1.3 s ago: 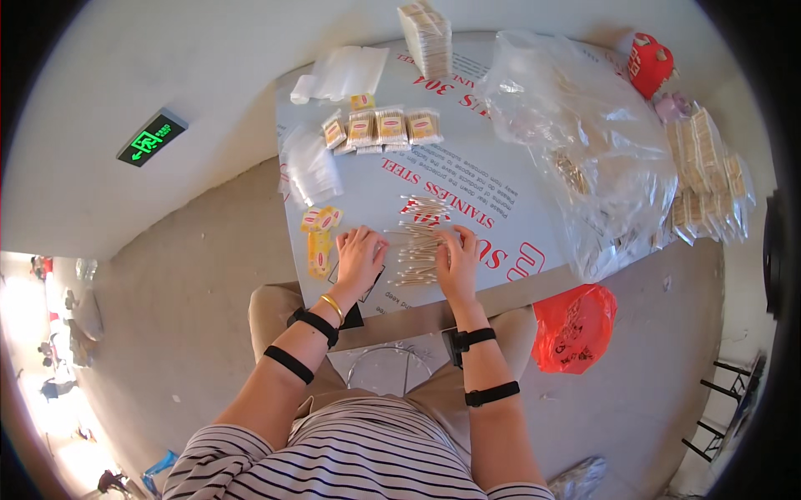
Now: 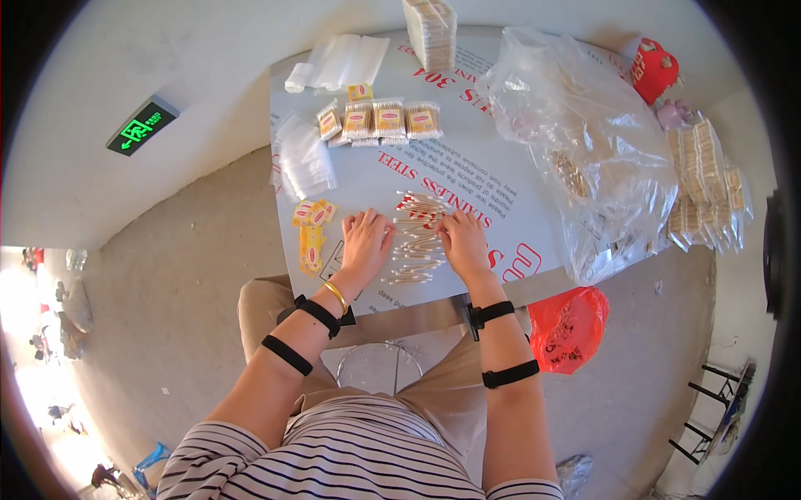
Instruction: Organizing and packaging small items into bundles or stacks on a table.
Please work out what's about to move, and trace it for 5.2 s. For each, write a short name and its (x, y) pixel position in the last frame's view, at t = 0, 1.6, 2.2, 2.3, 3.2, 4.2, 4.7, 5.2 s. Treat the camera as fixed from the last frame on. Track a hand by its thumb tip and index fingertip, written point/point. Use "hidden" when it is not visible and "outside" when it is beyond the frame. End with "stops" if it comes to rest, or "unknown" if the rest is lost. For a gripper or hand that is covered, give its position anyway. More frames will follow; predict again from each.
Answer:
left hand: (391, 234)/(391, 230) (413, 289)/(414, 266) (414, 288)/(411, 257) (414, 288)/(412, 257) (417, 278)/(417, 241) (428, 255)/(403, 215) (425, 260)/(417, 221) unknown
right hand: (443, 232)/(442, 232) (447, 268)/(447, 263) (440, 267)/(442, 262) (442, 268)/(445, 262) (443, 269)/(456, 239) (423, 256)/(442, 228) (435, 254)/(453, 225) (440, 244)/(444, 231)

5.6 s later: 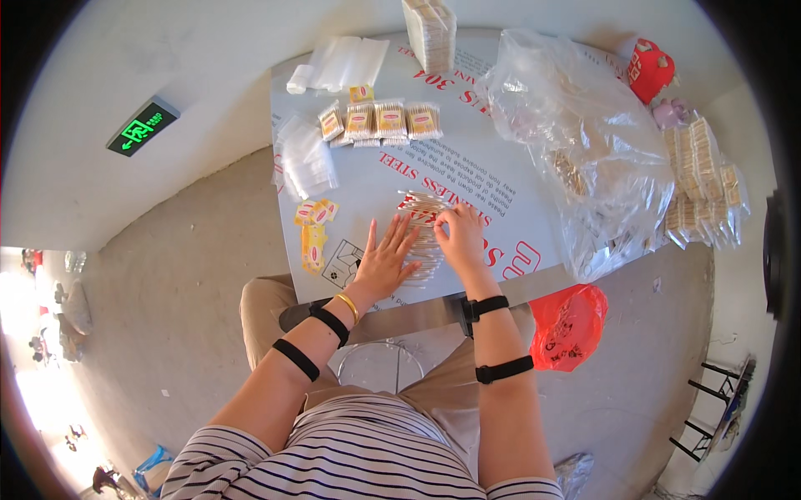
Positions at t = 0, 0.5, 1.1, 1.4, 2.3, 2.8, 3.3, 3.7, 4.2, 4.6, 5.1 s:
single cotton swab: (432, 224) (541, 286) hidden hidden hidden hidden hidden hidden hidden hidden hidden
single cotton swab: hidden hidden hidden (438, 249) (555, 329) hidden hidden hidden hidden hidden hidden
single cotton swab: hidden hidden hidden hidden hidden hidden hidden hidden (423, 230) (424, 244) (461, 295)
right hand: (439, 229)/(441, 226) (532, 287)/(535, 283) (475, 292)/(475, 285) (454, 264)/(451, 257) (567, 335)/(570, 327) (556, 313)/(562, 302) (450, 259)/(450, 253) (430, 240)/(432, 234) (433, 240)/(434, 234) (433, 251)/(435, 245) (487, 295)/(487, 290)

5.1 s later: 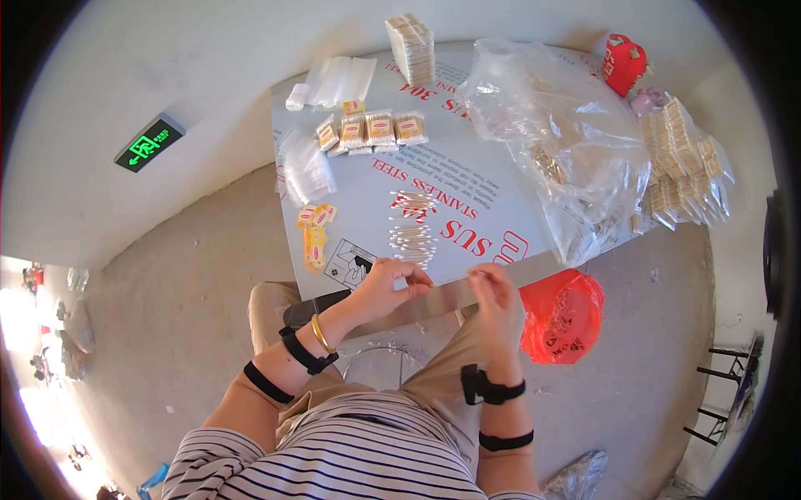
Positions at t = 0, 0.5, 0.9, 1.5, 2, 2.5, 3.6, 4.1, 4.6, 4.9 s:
left hand: (426, 292)/(425, 287) (417, 276)/(412, 239) (421, 228)/(418, 197) (394, 237)/(386, 202) (424, 228)/(420, 194) (416, 223)/(394, 188) (403, 265)/(384, 230) (418, 249)/(396, 215) (415, 249)/(406, 214) (400, 287)/(389, 246)
right hand: (480, 280)/(480, 275) (541, 306)/(547, 298) (435, 271)/(435, 265) (433, 215)/(433, 210) (442, 223)/(445, 213) (427, 227)/(441, 196) (426, 256)/(443, 229) (417, 267)/(435, 238) (419, 248)/(430, 216) (436, 276)/(450, 243)

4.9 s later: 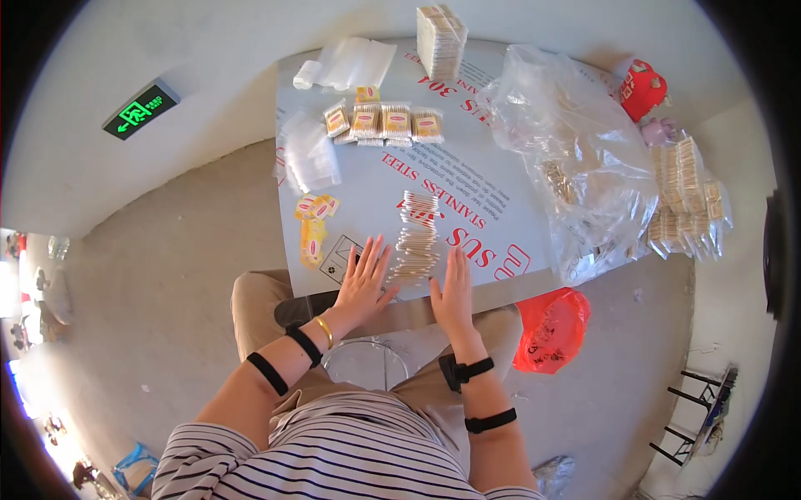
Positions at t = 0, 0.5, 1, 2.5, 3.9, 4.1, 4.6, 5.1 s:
single cotton swab: hidden hidden hidden hidden (430, 381) (437, 400) (442, 413) hidden
left hand: (396, 289)/(389, 247) (417, 279)/(404, 226) (405, 290)/(387, 244) (402, 252)/(402, 250) (399, 385)/(399, 381) (406, 404)/(408, 399) (406, 414)/(410, 406) (407, 374)/(407, 346)
right hand: (433, 281)/(452, 250) (436, 282)/(448, 256) (438, 270)/(439, 247) (453, 273)/(450, 262) (436, 385)/(424, 376) (441, 403)/(430, 394) (441, 419)/(434, 413) (582, 382)/(587, 378)

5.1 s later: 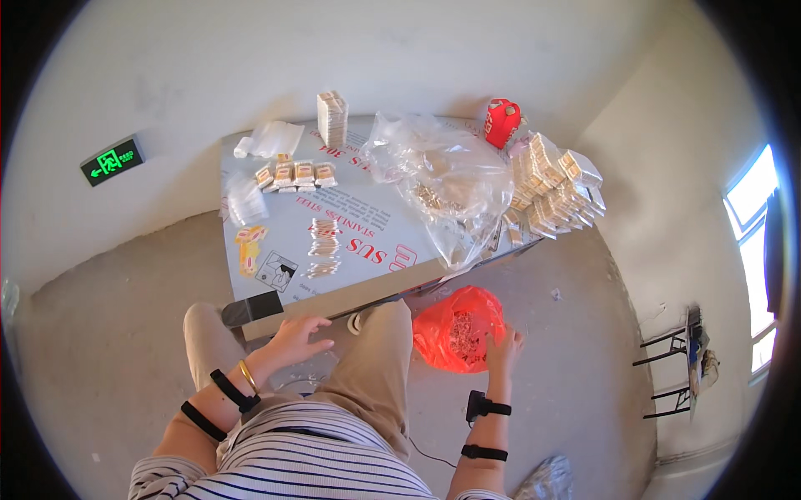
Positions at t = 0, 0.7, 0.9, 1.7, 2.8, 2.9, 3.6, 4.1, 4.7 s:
small bunch of cotton swabs: hidden hidden (436, 215) (407, 218) (388, 246) (388, 246) (391, 247) (386, 252) (357, 265)
left hand: (330, 347)/(326, 325) (309, 354)/(298, 339) (312, 356)/(300, 339) (312, 348)/(301, 332) (362, 306)/(363, 294) (363, 305)/(364, 292) (366, 271)/(367, 235) (379, 268)/(382, 260) (351, 292)/(353, 289)
right hand: (496, 331)/(499, 325) (435, 215)/(437, 204) (436, 219)/(437, 208) (408, 203)/(409, 200) (391, 241)/(390, 235) (390, 243)/(390, 237) (404, 251)/(406, 229) (409, 255)/(411, 252) (399, 257)/(403, 256)

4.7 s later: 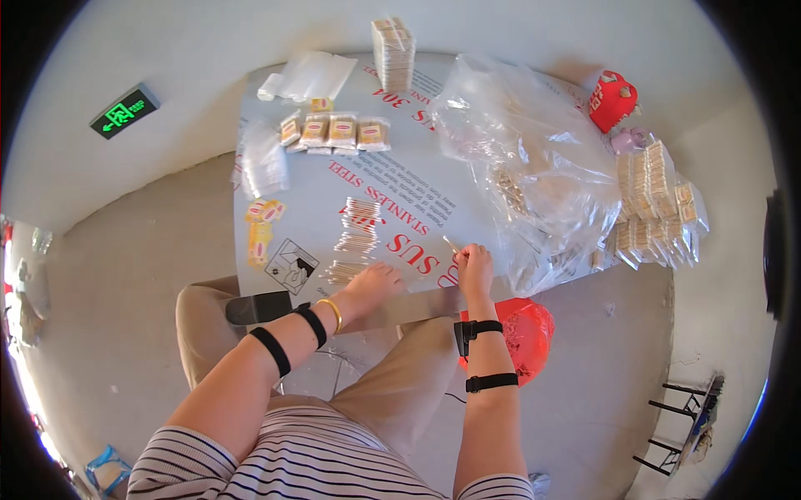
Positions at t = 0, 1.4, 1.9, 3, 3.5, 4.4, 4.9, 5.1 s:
left hand: (389, 292)/(392, 288) (319, 286)/(322, 276) (355, 276)/(355, 269) (371, 299)/(367, 258) (370, 293)/(363, 249) (354, 255)/(335, 215) (347, 219)/(331, 186) (369, 218)/(354, 182)
right hand: (458, 255)/(463, 255) (387, 298)/(389, 294) (359, 296)/(362, 291) (388, 298)/(391, 283) (387, 300)/(390, 284) (361, 261)/(379, 234) (375, 235)/(387, 209) (368, 225)/(379, 200)

